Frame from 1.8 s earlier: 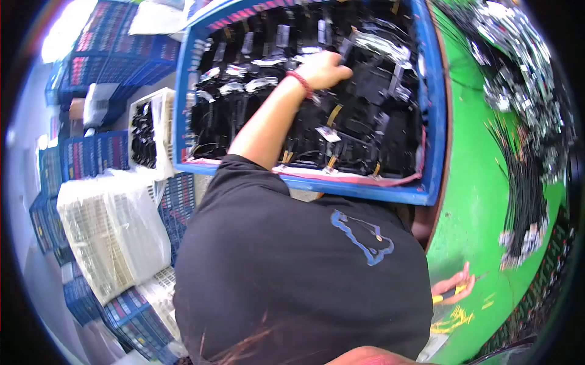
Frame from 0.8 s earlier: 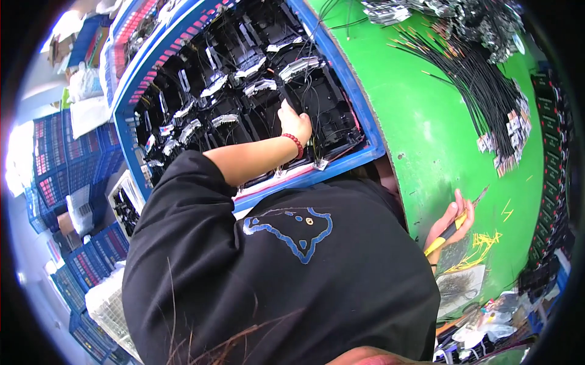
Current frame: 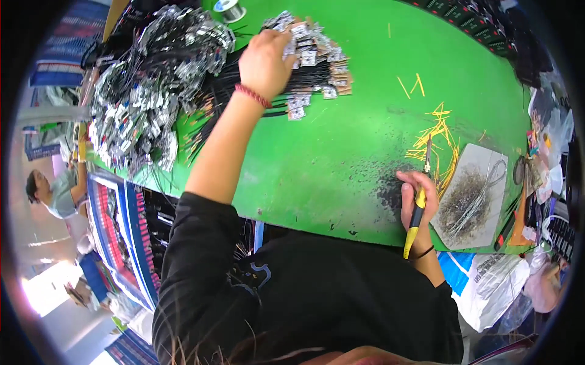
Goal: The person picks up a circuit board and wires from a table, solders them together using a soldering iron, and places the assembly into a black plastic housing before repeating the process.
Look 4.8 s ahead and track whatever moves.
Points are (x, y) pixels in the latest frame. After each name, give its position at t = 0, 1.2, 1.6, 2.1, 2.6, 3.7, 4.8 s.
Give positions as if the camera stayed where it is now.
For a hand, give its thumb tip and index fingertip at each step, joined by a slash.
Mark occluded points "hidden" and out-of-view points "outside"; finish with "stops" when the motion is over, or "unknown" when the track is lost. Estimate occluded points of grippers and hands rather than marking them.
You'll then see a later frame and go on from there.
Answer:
yellow and black soldering iron: (420, 203) (409, 192) (398, 199) (404, 195) (386, 197) (391, 214) (440, 251)
small circuit board with black cable: hidden (374, 164) (363, 192) (359, 196) (352, 189) (353, 184) (420, 219)
copper-backed circuit board with black cable: hidden (374, 157) (365, 189) (364, 187) (358, 183) (366, 187) (360, 160)
left hand: (292, 55)/(290, 35) (352, 174)/(347, 168) (354, 191)/(355, 188) (347, 193)/(351, 198) (344, 204)/(340, 184) (341, 190)/(346, 182) (364, 206)/(371, 199)
right hand: (406, 184)/(413, 174) (380, 167)/(401, 150) (368, 188)/(377, 168) (370, 184)/(380, 161) (363, 179)/(372, 165) (374, 184)/(385, 173) (424, 228)/(444, 225)

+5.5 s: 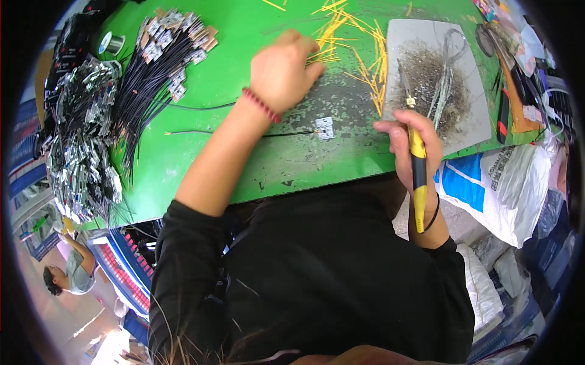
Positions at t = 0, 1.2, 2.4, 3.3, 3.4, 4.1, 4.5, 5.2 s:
yellow and black soldering iron: (417, 151) (470, 184) (376, 150) (398, 152) (397, 152) (390, 164) (391, 163) (358, 153)
short yellow wires: hidden (292, 88) (311, 145) (307, 139) (307, 139) (314, 140) stops
left hand: (318, 62)/(309, 55) (290, 96)/(290, 91) (319, 146)/(317, 144) (311, 135)/(308, 136) stops
right hand: (392, 129)/(393, 115) (467, 174)/(466, 166) (337, 144)/(344, 116) (391, 141)/(378, 114) (390, 143)/(380, 116) (372, 158)/(383, 147) (374, 155)/(385, 145) (333, 141)/(333, 119)

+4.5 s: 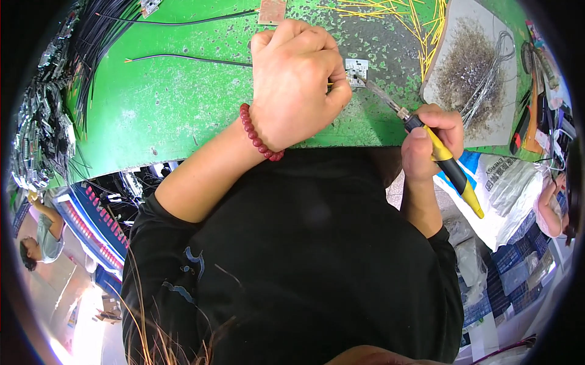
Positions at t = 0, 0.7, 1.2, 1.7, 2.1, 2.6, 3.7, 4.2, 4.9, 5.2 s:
yellow and black soldering iron: (430, 143) (394, 119) (431, 138) (432, 151) (423, 148) (409, 130) (409, 128) (409, 121) (409, 123) (423, 133)
left hand: (334, 77)/(330, 78) (333, 76)/(330, 75) (335, 87)/(335, 87) (339, 77)/(337, 80) (339, 81)/(341, 78) (337, 79)/(337, 76) (86, 22)/(86, 22) unknown
right hand: (412, 128)/(425, 118) (362, 93)/(374, 66) (421, 127)/(415, 84) (414, 130)/(421, 121) (402, 129)/(413, 125) (381, 90)/(389, 67) (396, 83)/(398, 61) (394, 84)/(394, 62) (390, 76)/(390, 58) (407, 84)/(411, 61)

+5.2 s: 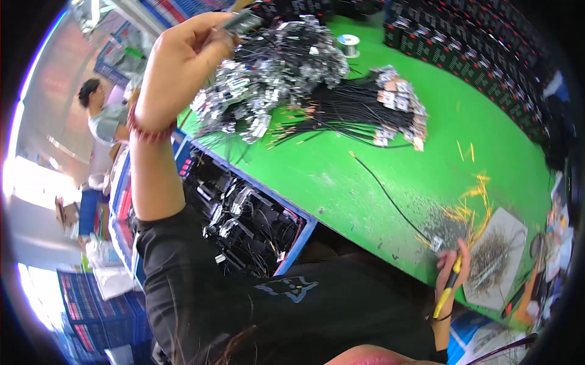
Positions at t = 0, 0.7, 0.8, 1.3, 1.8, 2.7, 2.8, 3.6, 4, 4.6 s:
yellow and black soldering iron: (452, 278) (488, 263) (457, 263) (449, 259) (446, 265) (447, 268) (450, 265) (453, 278) (453, 277) (474, 312)
chrome part with black wires: (238, 25) (433, 189) (432, 192) (358, 170) (361, 176) (354, 175) stops
left hand: (227, 43)/(236, 29) (449, 197)/(449, 190) (448, 199)/(448, 193) (364, 165)/(362, 157) (404, 216)/(413, 212) (427, 246)/(425, 244) (427, 245)/(426, 244) (432, 248)/(433, 245) (431, 252)/(432, 250) (427, 242)/(431, 241)
right hand: (453, 251)/(459, 240) (474, 234)/(488, 229) (446, 238)/(458, 230) (441, 243)/(447, 235) (434, 249)/(443, 243) (438, 248)/(451, 238) (439, 248)/(451, 239) (441, 258)/(460, 253) (440, 256)/(458, 248) (477, 313)/(479, 292)

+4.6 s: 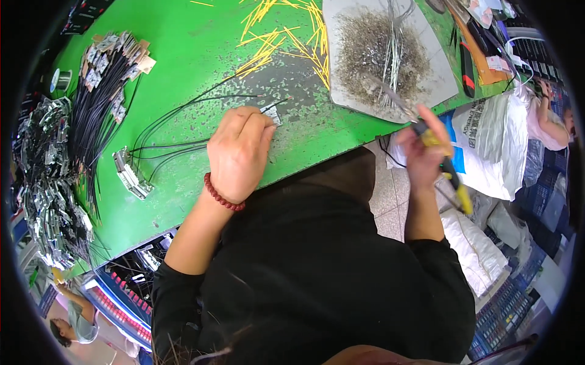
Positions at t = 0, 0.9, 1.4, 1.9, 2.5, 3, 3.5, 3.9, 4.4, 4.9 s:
yellow and black soldering iron: (430, 141) (439, 151) (374, 138) (365, 138) (366, 137) (364, 138) (361, 140) (362, 137) (334, 107) (335, 132)
right hand: (435, 144)/(413, 107) (429, 138)/(432, 134) (352, 132)/(358, 123) (337, 131)/(345, 122) (342, 130)/(349, 121) (336, 132)/(344, 122) (337, 133)/(345, 123) (346, 133)/(356, 116) (291, 91)/(294, 67) (290, 123)/(296, 96)

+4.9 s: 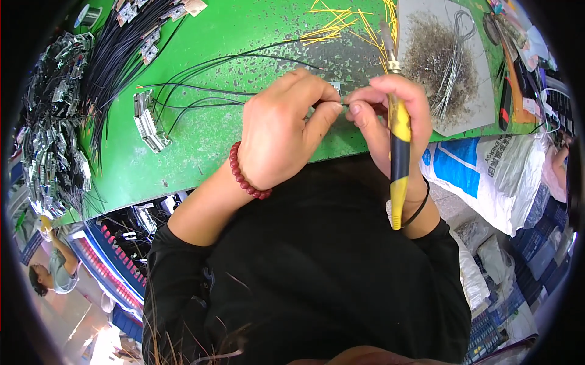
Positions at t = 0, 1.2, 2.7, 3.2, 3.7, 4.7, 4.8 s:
yellow and black soldering iron: (399, 128) (401, 127) (415, 136) (415, 140) (417, 136) stops
left hand: (333, 107)/(330, 103) (333, 115)/(330, 115) (323, 93)/(323, 91) (324, 93)/(322, 89) (324, 91)/(323, 88) (273, 51)/(270, 42) (280, 60)/(277, 53)
right hand: (352, 105)/(370, 81) (355, 113)/(376, 81) (402, 127)/(407, 117) (389, 127)/(396, 116) (402, 125)/(409, 115) (404, 111)/(409, 88) (402, 109)/(403, 87)

